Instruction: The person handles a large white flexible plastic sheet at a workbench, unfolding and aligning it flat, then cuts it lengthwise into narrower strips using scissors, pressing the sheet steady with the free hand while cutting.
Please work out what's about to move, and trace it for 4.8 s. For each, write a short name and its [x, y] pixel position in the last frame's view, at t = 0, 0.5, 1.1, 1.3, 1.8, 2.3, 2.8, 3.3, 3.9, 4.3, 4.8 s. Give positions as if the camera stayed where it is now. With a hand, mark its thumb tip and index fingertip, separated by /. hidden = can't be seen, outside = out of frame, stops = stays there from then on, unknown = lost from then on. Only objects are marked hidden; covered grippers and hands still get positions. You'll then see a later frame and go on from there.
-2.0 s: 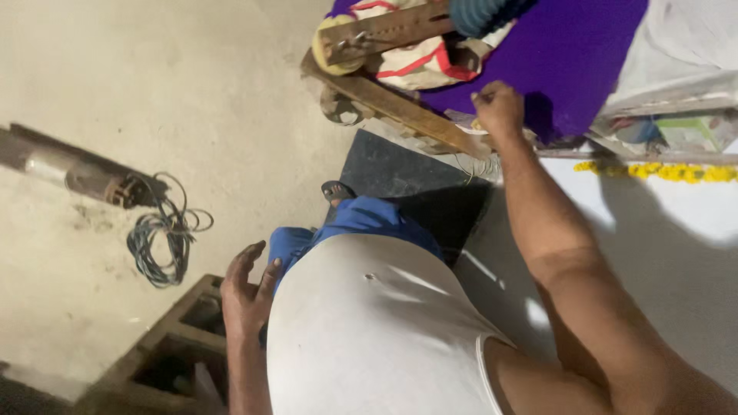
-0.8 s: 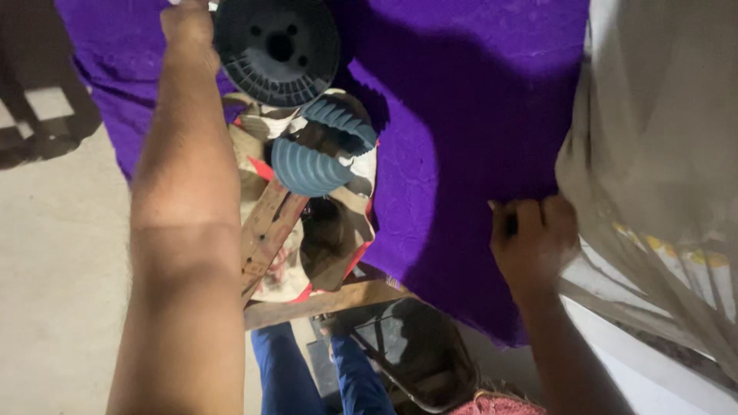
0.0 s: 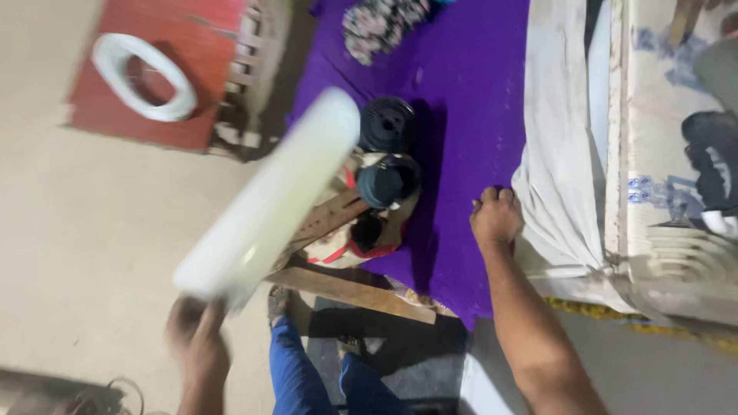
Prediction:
large white flexible plastic sheet: [271, 198] outside outside outside outside outside outside outside outside outside outside
left hand: [220, 302]/[212, 314] outside outside outside outside outside outside outside outside outside outside
right hand: [475, 203]/[488, 198] [355, 287]/[363, 277] outside outside outside outside outside outside outside unknown

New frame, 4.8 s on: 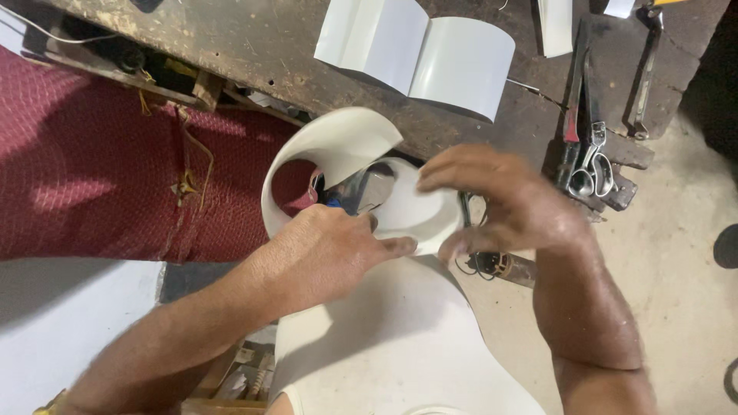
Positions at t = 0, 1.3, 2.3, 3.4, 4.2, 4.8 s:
large white flexible plastic sheet: [357, 184] [320, 100] [410, 84] [405, 64] [408, 58] [413, 62]
left hand: [359, 251]/[409, 241] [267, 267]/[273, 223] [375, 158]/[368, 118] [392, 76]/[394, 27] [408, 56]/outside [410, 52]/outside
right hand: [442, 262]/[417, 194] [478, 58]/[460, 49] [543, 116]/[545, 93] [455, 51]/[481, 21] [423, 31]/[446, 3] [431, 16]/[456, 10]

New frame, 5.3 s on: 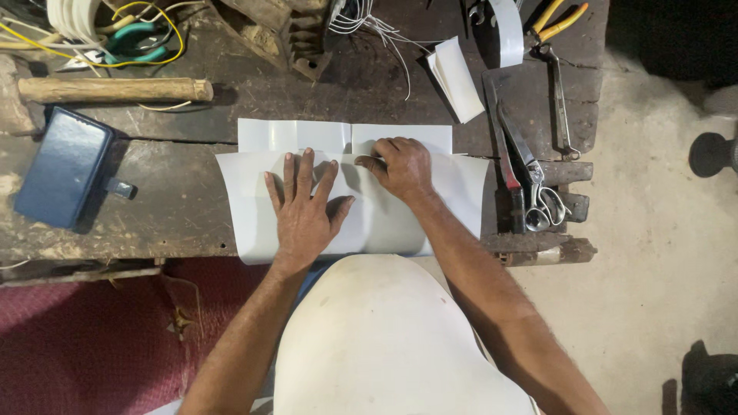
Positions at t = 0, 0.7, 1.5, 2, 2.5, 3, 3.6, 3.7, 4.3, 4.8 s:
large white flexible plastic sheet: [355, 207] [353, 205] [361, 212] [359, 210] [354, 225] [352, 211] [340, 201] [337, 199] [343, 205] [343, 205]
left hand: [352, 203]/[333, 166] [351, 219]/[333, 184] [356, 230]/[344, 198] [350, 232]/[339, 200] [337, 233]/[331, 212] [340, 235]/[332, 206] [344, 239]/[332, 210] [346, 240]/[333, 210] [348, 243]/[333, 211] [381, 262]/[364, 228]
right hand: [356, 163]/[379, 156] [354, 157]/[377, 154] [426, 108]/[467, 74] [386, 158]/[400, 130] [396, 194]/[382, 187] [377, 181]/[385, 171] [384, 163]/[388, 152] [381, 163]/[385, 151] [383, 157]/[387, 150] [376, 154]/[378, 142]

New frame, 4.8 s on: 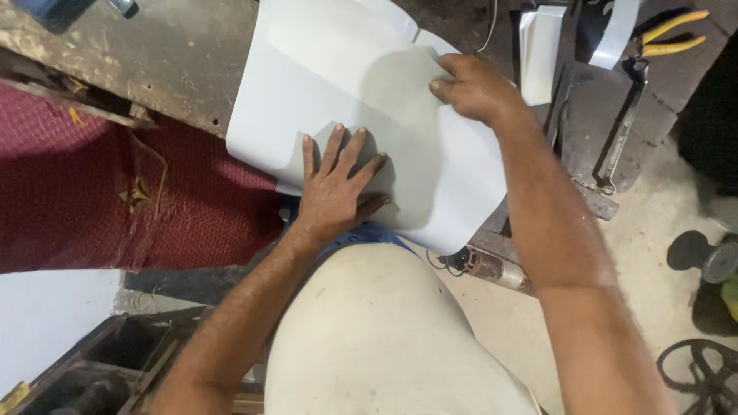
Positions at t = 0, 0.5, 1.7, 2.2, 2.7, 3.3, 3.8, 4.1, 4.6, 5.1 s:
large white flexible plastic sheet: [369, 127] [371, 142] [382, 144] [378, 142] [376, 141] [382, 150] [399, 158] [390, 169] [379, 176] [316, 194]
left hand: [383, 204]/[381, 160] [387, 204]/[383, 159] [399, 143]/[363, 84] [395, 112]/[348, 51] [392, 115]/[351, 56] [246, 172]/[176, 165] [273, 254]/[252, 263] [312, 238]/[296, 231] [269, 250]/[277, 249] [160, 297]/[171, 297]
right hand: [430, 84]/[436, 73] [475, 123]/[484, 103] [477, 119]/[491, 92] [474, 116]/[486, 92] [477, 120]/[489, 98] [507, 88]/[520, 80] [511, 85]/[521, 78] [521, 77]/[535, 70] [522, 78]/[533, 69] [518, 90]/[521, 76]

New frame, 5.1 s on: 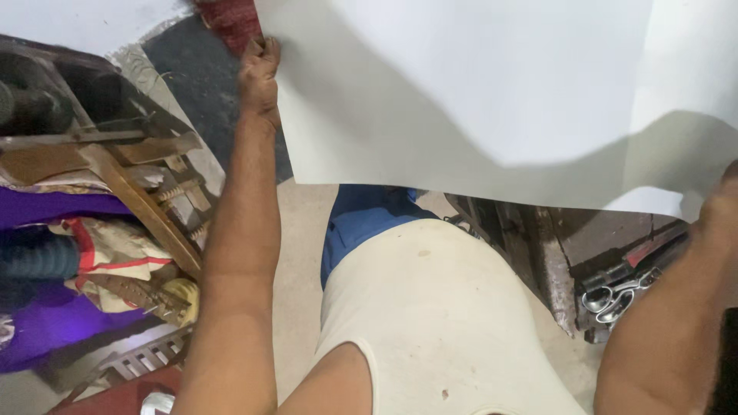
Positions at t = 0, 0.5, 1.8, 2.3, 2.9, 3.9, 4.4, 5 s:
large white flexible plastic sheet: [490, 86] [482, 37] [439, 54] [466, 56] [339, 24] outside outside [519, 83]
left hand: [275, 34]/[280, 45] [249, 9]/outside unknown
right hand: [709, 163]/[718, 155] outside [725, 149]/[728, 148] [729, 147]/outside [649, 104]/[680, 62] [650, 220]/[655, 216] [710, 276]/[685, 282] [626, 278]/[618, 283]

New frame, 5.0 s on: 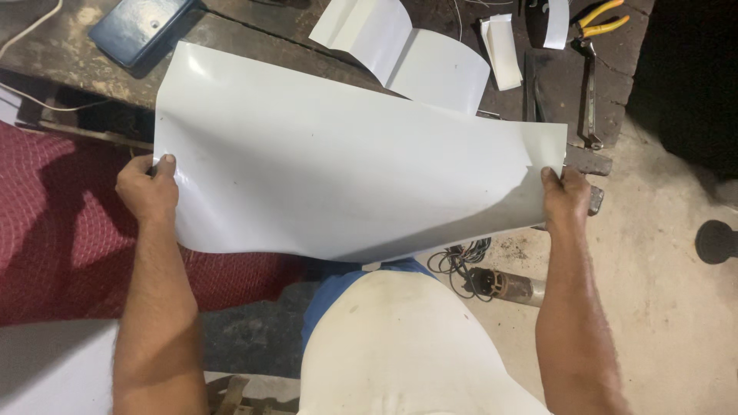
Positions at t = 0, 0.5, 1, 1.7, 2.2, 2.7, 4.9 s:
large white flexible plastic sheet: [346, 167] [342, 159] [319, 152] [341, 152] [362, 161] [378, 159] outside
left hand: [170, 158]/[157, 156] [363, 178]/[343, 142] [353, 166]/[332, 133] [368, 155]/[347, 121] [395, 154]/[368, 121] [374, 162]/[360, 127] [324, 83]/[320, 84]
right hand: [545, 170]/[547, 175] [543, 174]/[548, 182] [525, 198]/[549, 188] [552, 162]/[558, 149] [436, 179]/[437, 160] [440, 180]/[450, 159] outside

